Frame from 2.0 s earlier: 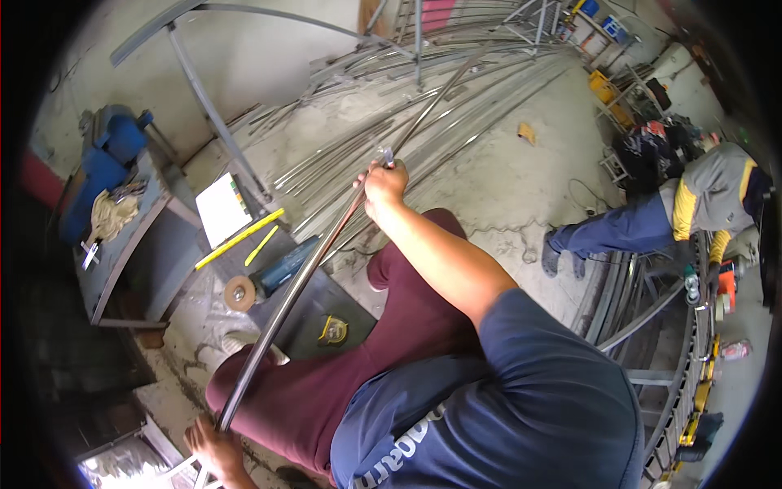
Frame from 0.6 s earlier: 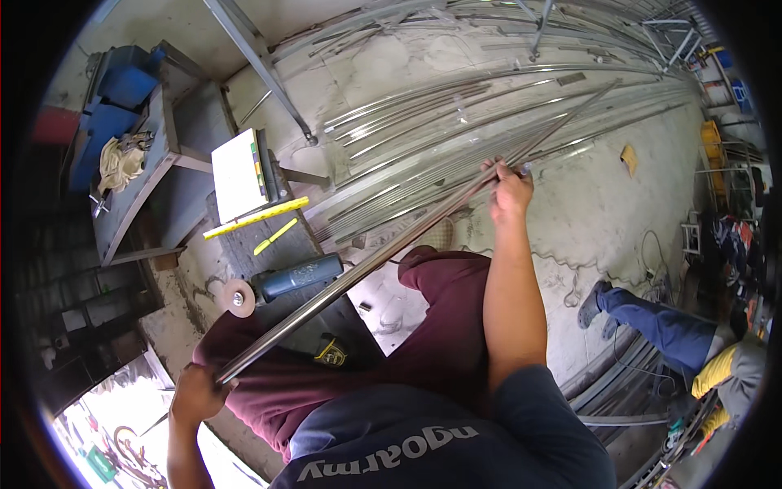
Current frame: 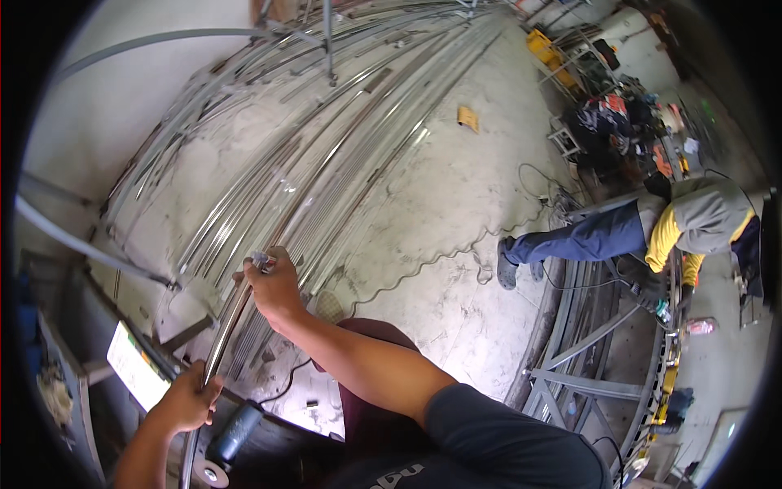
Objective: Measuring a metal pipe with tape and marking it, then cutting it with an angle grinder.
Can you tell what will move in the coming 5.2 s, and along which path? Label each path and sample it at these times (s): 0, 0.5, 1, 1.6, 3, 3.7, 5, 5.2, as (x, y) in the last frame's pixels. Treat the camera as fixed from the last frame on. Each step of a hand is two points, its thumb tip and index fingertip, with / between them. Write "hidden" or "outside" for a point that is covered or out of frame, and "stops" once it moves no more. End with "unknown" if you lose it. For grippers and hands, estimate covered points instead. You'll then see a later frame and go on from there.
shiny steel pipe: (271, 244) (267, 180) (254, 178) hidden hidden hidden hidden hidden
shiny steel pipe: hidden hidden hidden hidden (227, 213) (219, 208) (242, 185) (222, 252)
white marker pen: (263, 262) (271, 262) (257, 299) (289, 354) (293, 358) (298, 358) (260, 337) (287, 252)
left hand: (220, 381)/(209, 389) (228, 235)/(217, 240) (230, 213)/(231, 200) (236, 307)/(235, 305) (282, 336)/(283, 340) (217, 263)/(207, 260) (240, 229)/(237, 260) (248, 266)/(239, 274)
right hand: (243, 261)/(255, 261) (259, 259)/(270, 260) (258, 295)/(268, 287) (289, 344)/(292, 338) (299, 356)/(299, 347) (306, 355)/(302, 348) (271, 314)/(275, 304) (284, 263)/(285, 248)

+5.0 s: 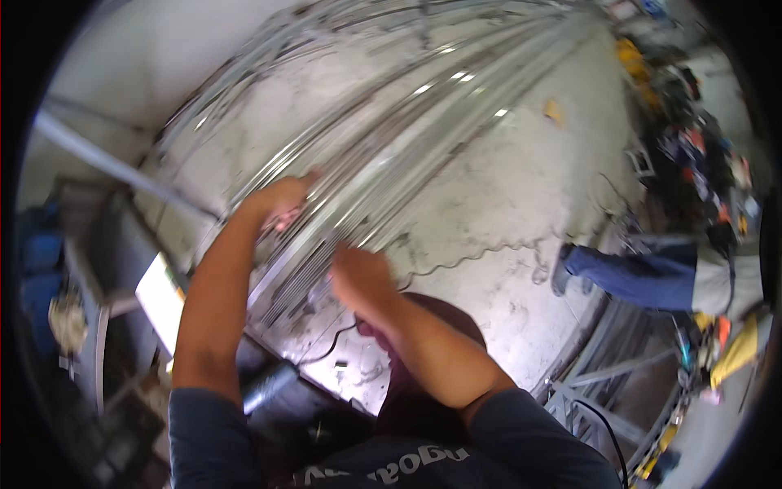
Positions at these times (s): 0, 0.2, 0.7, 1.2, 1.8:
shiny steel pipe: (367, 132) (332, 206) (205, 426) (156, 405) (219, 399)
white marker pen: (323, 289) (378, 210) (318, 276) (266, 293) (322, 224)
left hand: (328, 173)/(315, 202) (331, 215)/(317, 219) (256, 366)/(241, 367) (235, 352)/(223, 352) (207, 394)/(200, 387)
right hand: (341, 267)/(348, 258) (371, 220)/(376, 205) (324, 281)/(309, 270) (254, 289)/(251, 288) (289, 214)/(311, 222)

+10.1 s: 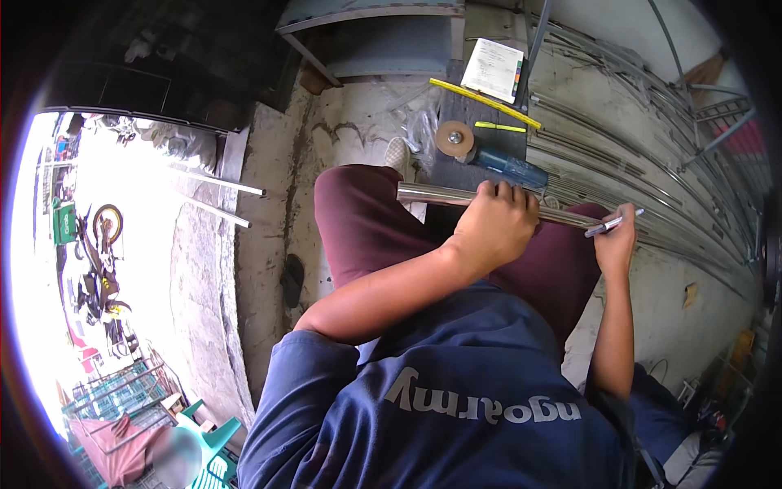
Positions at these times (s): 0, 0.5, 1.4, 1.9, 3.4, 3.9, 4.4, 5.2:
shiny steel pipe: (568, 219) (567, 217) (558, 221) (551, 223) (642, 218) hidden hidden outside
white marker pen: (613, 222) (607, 219) (596, 223) (591, 223) (698, 249) hidden hidden hidden
right hand: (593, 221)/(612, 216) (594, 217)/(610, 213) (582, 225)/(599, 216) (577, 224)/(593, 216) (686, 230)/(687, 230) unknown

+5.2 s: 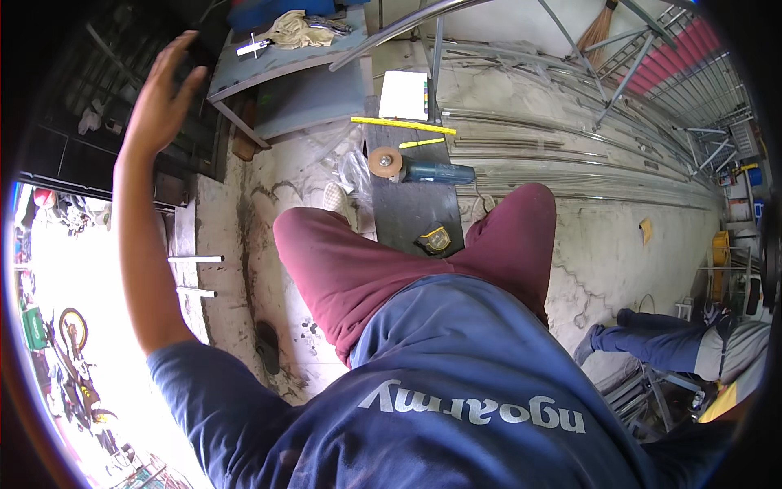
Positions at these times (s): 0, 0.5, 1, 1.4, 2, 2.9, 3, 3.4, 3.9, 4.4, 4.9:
shiny steel pipe: (415, 20) (552, 30) (705, 96) (701, 102) (463, 156) (442, 148) (453, 148) (468, 175) (489, 180) stops
white marker pen: hidden hidden hidden hidden (611, 157) (553, 146) (563, 149) (539, 164) (409, 160) (427, 146) (428, 173)

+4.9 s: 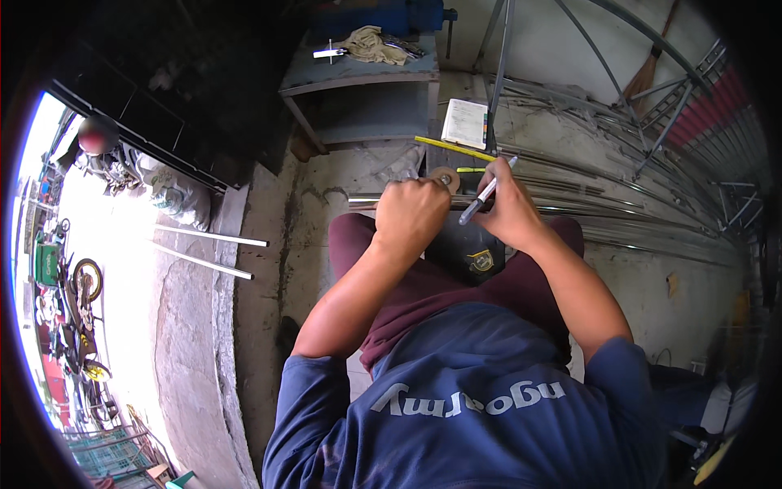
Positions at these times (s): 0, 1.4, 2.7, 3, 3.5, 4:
shiny steel pipe: (544, 208) (555, 179) (628, 162) (626, 164) (615, 161) (609, 167)
white marker pen: (486, 192) (476, 156) stops
blue angle grinder: hidden (501, 216) (498, 210) (502, 240) (510, 235) (516, 220)
left hand: (439, 201)/(425, 199) (515, 180)/(501, 188) (619, 163)/(605, 168) (619, 168)/(601, 160) (599, 178)/(589, 167) (596, 164)/(590, 174)
right hand: (469, 212)/(487, 178) (476, 218)/(473, 203) (487, 196)/(502, 182) (499, 236)/(499, 203) (519, 223)/(503, 192) (503, 228)/(522, 178)

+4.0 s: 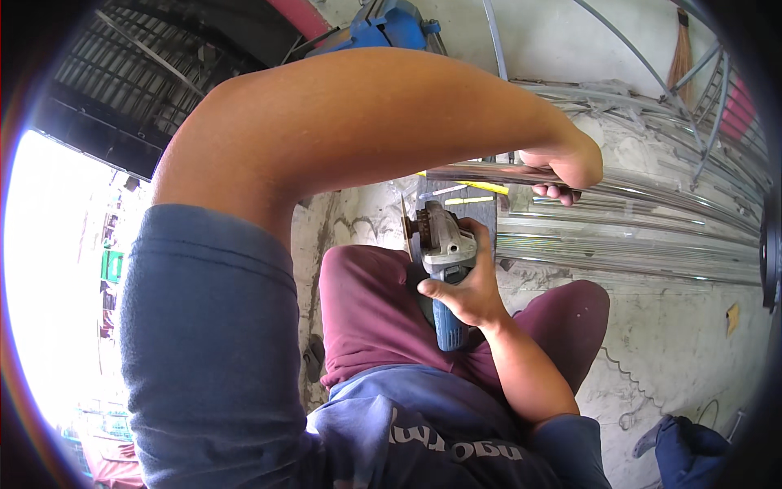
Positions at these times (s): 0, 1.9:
left hand: (585, 182)/(574, 199) (576, 192)/(570, 181)

